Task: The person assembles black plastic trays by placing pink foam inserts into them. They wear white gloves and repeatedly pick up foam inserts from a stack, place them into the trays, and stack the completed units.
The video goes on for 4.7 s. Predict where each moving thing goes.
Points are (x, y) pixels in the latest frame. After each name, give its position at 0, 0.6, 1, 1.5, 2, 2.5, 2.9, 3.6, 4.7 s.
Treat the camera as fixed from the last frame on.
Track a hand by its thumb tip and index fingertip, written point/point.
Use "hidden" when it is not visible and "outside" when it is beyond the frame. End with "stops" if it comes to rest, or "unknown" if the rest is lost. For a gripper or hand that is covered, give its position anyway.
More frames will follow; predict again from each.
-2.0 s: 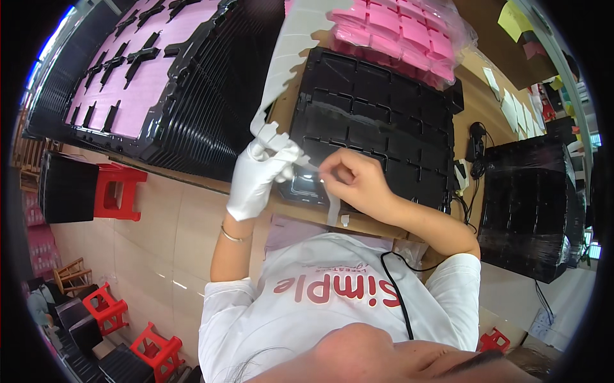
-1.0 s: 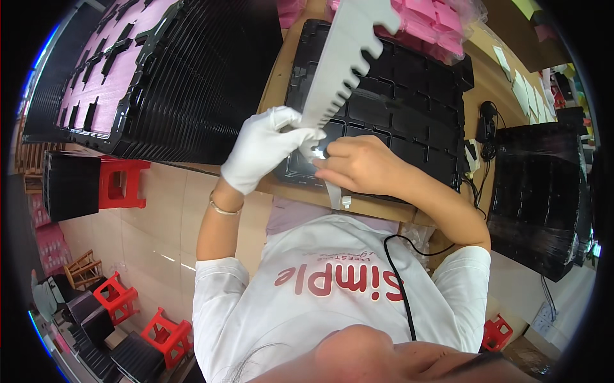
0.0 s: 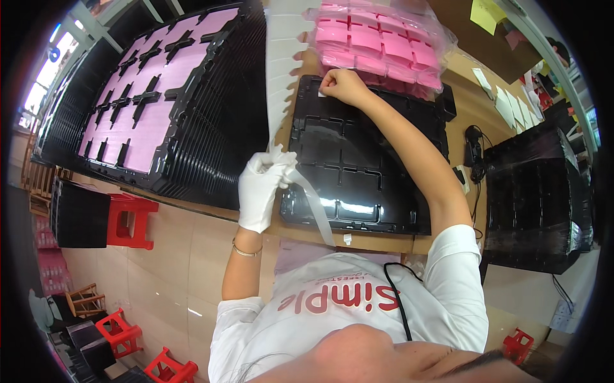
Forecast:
white adhesive tab strip: (278, 91) (280, 93) (344, 94) (301, 84) (274, 99) (319, 69) (389, 60) (390, 53) (379, 85)
small white adhesive tab: (321, 94) (325, 103) (346, 165) hidden hidden hidden hidden hidden hidden
left hand: (287, 157)/(281, 162) (282, 160)/(278, 162) (308, 158)/(307, 156) (331, 155)/(322, 148) (327, 163)/(321, 155) (393, 138)/(389, 135) (414, 124)/(411, 127) (417, 102)/(417, 105) (418, 138)/(424, 141)
right hand: (321, 92)/(325, 88) (331, 98)/(332, 98) (337, 153)/(330, 155) (377, 162)/(379, 156) (430, 107)/(433, 108) (398, 182)/(393, 173) (441, 160)/(438, 146) (413, 121)/(413, 116) (444, 210)/(458, 206)

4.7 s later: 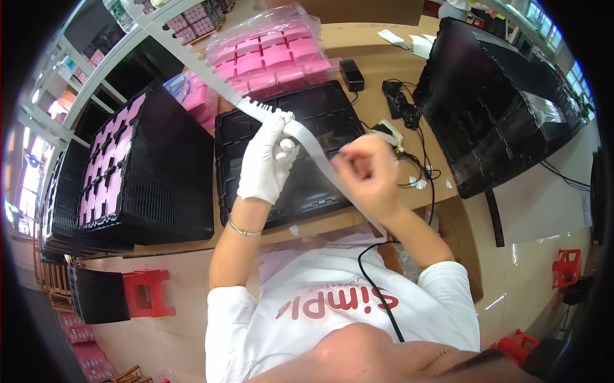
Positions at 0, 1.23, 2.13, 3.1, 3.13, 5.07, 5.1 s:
white adhesive tab strip: (235, 98) (244, 170) (204, 201) (198, 136) stops
pink foam insert: hidden hidden hidden (274, 56) (271, 57) (270, 83) (276, 85)
left hand: (278, 116)/(290, 115) (288, 219)/(286, 207) (276, 287)/(296, 264) (217, 180)/(224, 174) (218, 167)/(223, 160) (218, 103)/(222, 105) (224, 106)/(225, 112)
right hand: (338, 160)/(348, 149) (363, 166)/(367, 161) (442, 222)/(444, 220) (308, 48)/(304, 44) (302, 47)/(299, 43) (323, 77)/(323, 77) (326, 80)/(326, 79)

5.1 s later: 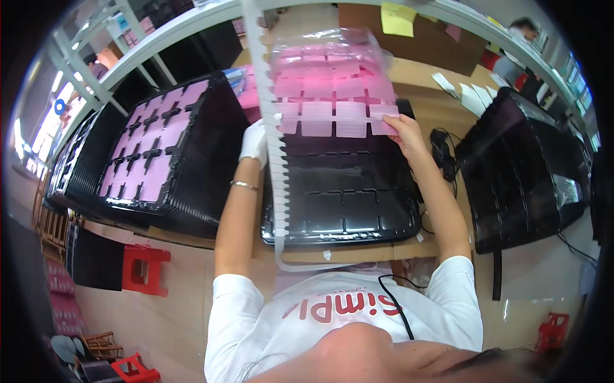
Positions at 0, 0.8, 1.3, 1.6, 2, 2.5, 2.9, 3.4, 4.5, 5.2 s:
white adhesive tab strip: (274, 142) (274, 142) (274, 142) (274, 142) (274, 142) (274, 142) (274, 142) (274, 142) (274, 142) (119, 193)
black plastic tray: (341, 177) (341, 177) (341, 177) (341, 177) (341, 177) (341, 177) (339, 178) (246, 140) (162, 140) (150, 145)
pink foam insert: (334, 107) (338, 172) (338, 175) (340, 174) (339, 174) (339, 175) (339, 175) (245, 139) (160, 138) (148, 144)
left hand: (282, 117)/(281, 122) (276, 212)/(267, 229) (278, 213)/(269, 232) (267, 201)/(249, 213) (301, 151)/(293, 135) (291, 227)/(297, 217) (265, 219)/(259, 213) (125, 144)/(119, 130) (143, 163)/(142, 147) (106, 159)/(133, 152)
right hand: (384, 117)/(384, 116) (400, 199)/(408, 183) (401, 198)/(408, 183) (410, 193)/(420, 179) (377, 143)/(376, 131) (403, 225)/(393, 212) (414, 214)/(418, 190) (449, 212)/(449, 180) (408, 202)/(405, 176) (404, 203)/(398, 174)

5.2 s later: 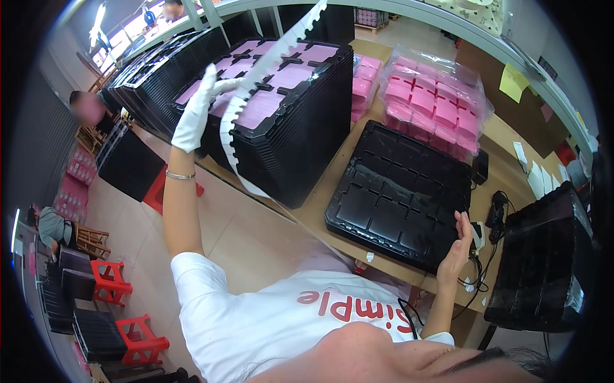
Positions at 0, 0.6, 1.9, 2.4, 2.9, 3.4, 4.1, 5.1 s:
white adhesive tab strip: (238, 101) (318, 111) (351, 126) (367, 134) (362, 128) (363, 135) (353, 141) (374, 134)
small white adhesive tab: hidden hidden (378, 162) (380, 153) (382, 146) hidden hidden hidden
left hand: (212, 69)/(238, 78) (324, 134)/(324, 138) (348, 178)/(342, 183) (353, 179)/(348, 186) (345, 174)/(341, 180) (346, 176)/(342, 183) (335, 184)/(330, 191) (372, 190)/(364, 194)
right hand: (460, 239)/(463, 213) (343, 237)/(358, 187) (380, 162)/(383, 159) (382, 136)/(386, 132) (386, 139)/(384, 140) (350, 207)/(352, 204) (353, 208)/(358, 204) (379, 222)/(382, 219)

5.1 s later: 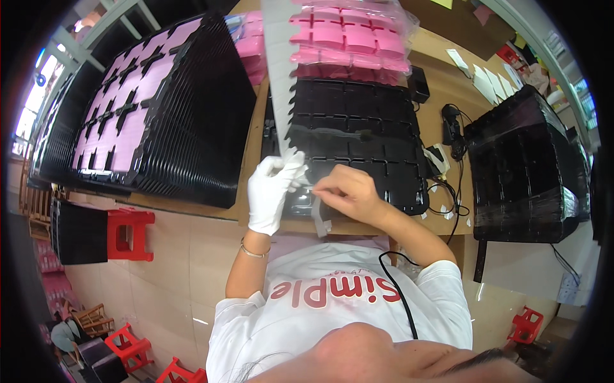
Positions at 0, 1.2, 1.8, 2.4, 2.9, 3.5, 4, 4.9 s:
white adhesive tab strip: (282, 91) (263, 85) (350, 107) (303, 119) (299, 120) (245, 126) (259, 108) (253, 61)
small white adhesive tab: hidden hidden (360, 180) (403, 192) (400, 190) hidden hidden hidden
left hand: (297, 159)/(291, 168) (298, 159)/(294, 163) (359, 169)/(353, 163) (332, 192)/(328, 190) (337, 193)/(330, 196) (318, 245)/(319, 240) (309, 248)/(304, 244) (214, 176)/(226, 201)
right hand: (319, 193)/(321, 190) (405, 122)/(401, 119) (364, 187)/(368, 185) (408, 193)/(411, 192) (404, 188)/(409, 184) (443, 255)/(446, 255) (437, 152)/(439, 148) (355, 33)/(358, 34)

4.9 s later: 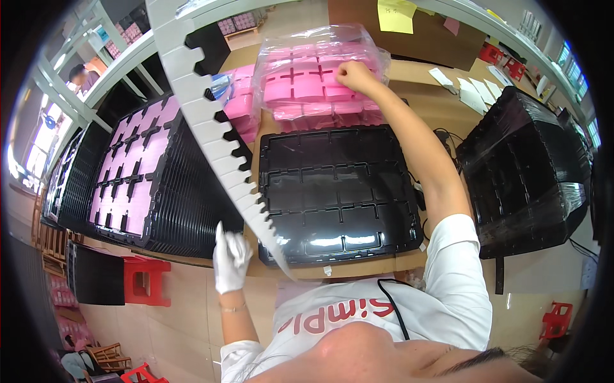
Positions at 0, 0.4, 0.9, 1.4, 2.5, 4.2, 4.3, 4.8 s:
black plastic tray: (338, 191) (338, 191) (338, 191) (338, 191) (338, 191) (338, 191) (338, 188) (159, 149)
pink foam insert: (305, 84) (305, 84) (309, 74) (306, 86) (337, 186) (338, 186) (338, 186) (157, 145)
left hand: (218, 231)/(230, 254) (296, 107)/(313, 108) (302, 95)/(323, 100) (257, 96)/(289, 86) (278, 216)/(259, 199) (266, 236)/(252, 231) (269, 232)/(258, 228) (74, 193)/(72, 176)
right hand: (337, 77)/(340, 78) (327, 54)/(330, 55) (337, 44)/(342, 43) (350, 52)/(352, 49) (398, 216)/(412, 194) (414, 224)/(419, 198) (415, 224)/(420, 198) (444, 221)/(438, 194)

